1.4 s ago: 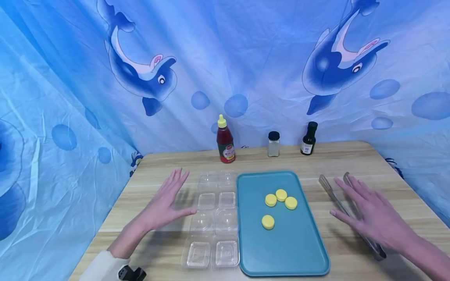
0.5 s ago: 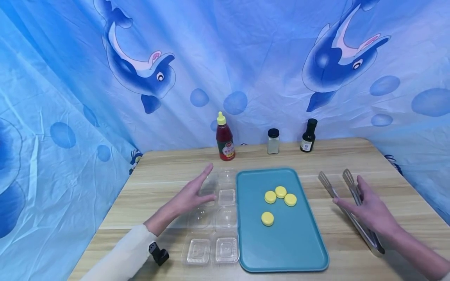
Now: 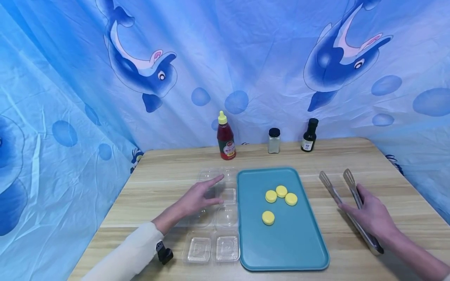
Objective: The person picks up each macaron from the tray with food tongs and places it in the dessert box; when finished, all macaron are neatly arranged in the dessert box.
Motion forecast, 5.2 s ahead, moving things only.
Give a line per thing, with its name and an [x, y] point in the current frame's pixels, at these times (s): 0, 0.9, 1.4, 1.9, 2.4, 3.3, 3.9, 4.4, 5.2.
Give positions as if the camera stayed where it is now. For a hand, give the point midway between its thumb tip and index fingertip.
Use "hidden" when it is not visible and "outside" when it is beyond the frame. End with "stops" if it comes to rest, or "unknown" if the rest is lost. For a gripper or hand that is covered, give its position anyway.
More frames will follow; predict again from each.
metal food tongs: [354, 212] [354, 208] [346, 198] [319, 210] [308, 222] [304, 226] [298, 213] [275, 195] [257, 192]
yellow macaron: [269, 218] [269, 218] [269, 218] [269, 218] [269, 218] [268, 217] [264, 205] [244, 188] [229, 189]
right hand: [350, 193] [351, 197] [342, 196] [316, 213] [301, 229] [298, 231] [293, 217] [270, 197] [251, 194]

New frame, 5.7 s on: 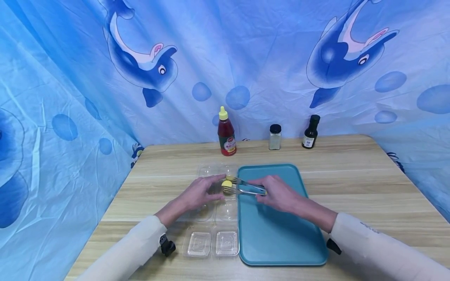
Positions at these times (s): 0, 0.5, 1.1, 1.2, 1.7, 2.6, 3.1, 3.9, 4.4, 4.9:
metal food tongs: [254, 189] [253, 189] [251, 188] [250, 188] [248, 188] [265, 181] [287, 183] [303, 196] stops
left hand: [221, 188] [221, 188] [221, 187] [221, 187] [220, 185] [221, 186] [217, 177] [199, 185] [198, 188] [198, 189]
right hand: [249, 191] [248, 190] [245, 189] [243, 189] [239, 191] [258, 183] [283, 184] [301, 198] stops

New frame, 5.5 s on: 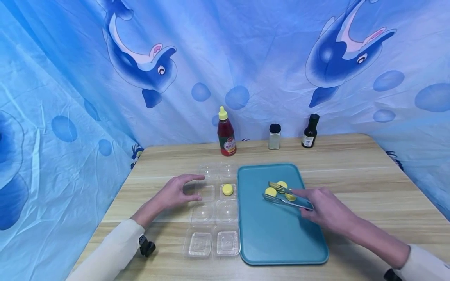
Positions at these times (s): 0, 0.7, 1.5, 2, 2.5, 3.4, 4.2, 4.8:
metal food tongs: [297, 199] [298, 199] [280, 187] [253, 186] [234, 188] [228, 188] [228, 189] [232, 187]
yellow macaron: [271, 193] [271, 193] [252, 183] [225, 184] [208, 186] [205, 189] stops
right hand: [294, 201] [295, 202] [276, 189] [246, 188] [226, 190] [217, 190] [217, 191] [223, 189]

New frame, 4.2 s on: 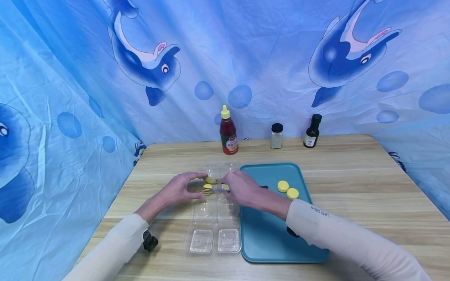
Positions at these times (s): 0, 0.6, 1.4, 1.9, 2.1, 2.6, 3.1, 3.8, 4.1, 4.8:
metal food tongs: [229, 187] [234, 186] [274, 181] [305, 190] [309, 193] stops
left hand: [201, 187] [202, 188] [202, 188] [202, 188] [202, 188] [202, 188] [208, 186] [228, 228] [229, 237] [227, 243]
right hand: [219, 189] [225, 188] [272, 184] [301, 193] [306, 195] [308, 196] [308, 196] [307, 195] stops

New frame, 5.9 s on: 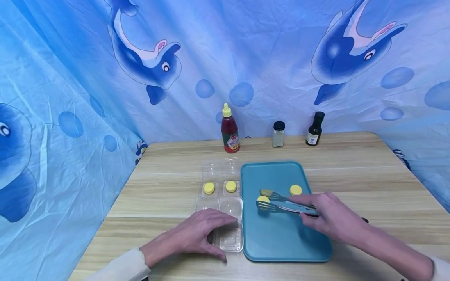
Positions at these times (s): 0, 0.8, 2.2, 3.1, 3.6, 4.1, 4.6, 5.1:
metal food tongs: [300, 206] [280, 233] [267, 232] [268, 232] [288, 216] [319, 197] [330, 197] [330, 197]
yellow macaron: [263, 202] [241, 233] [229, 236] stops
left hand: [228, 242] [228, 243] [227, 239] [227, 237] [227, 239] [226, 238] [208, 229] [198, 236]
right hand: [291, 211] [268, 234] [254, 235] [255, 236] [277, 220] [313, 198] [324, 197] [324, 199]

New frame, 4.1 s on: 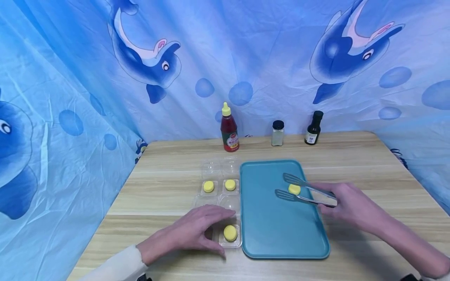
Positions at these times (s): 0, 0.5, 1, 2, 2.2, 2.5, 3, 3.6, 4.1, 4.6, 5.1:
metal food tongs: [317, 195] [328, 195] [328, 195] [327, 194] [321, 195] [309, 196] [287, 203] [259, 221] [245, 225] [237, 225] [233, 226]
yellow macaron: [295, 189] [295, 189] [294, 188] [292, 185] [286, 187] [273, 190] [250, 200] [221, 224] [207, 231] [202, 232] [200, 233]
left hand: [225, 235] [207, 226] [198, 234] stops
right hand: [311, 197] [322, 196] [322, 197] [320, 195] [315, 196] [303, 199] [279, 205] [248, 223] [232, 227] [226, 229] [222, 229]

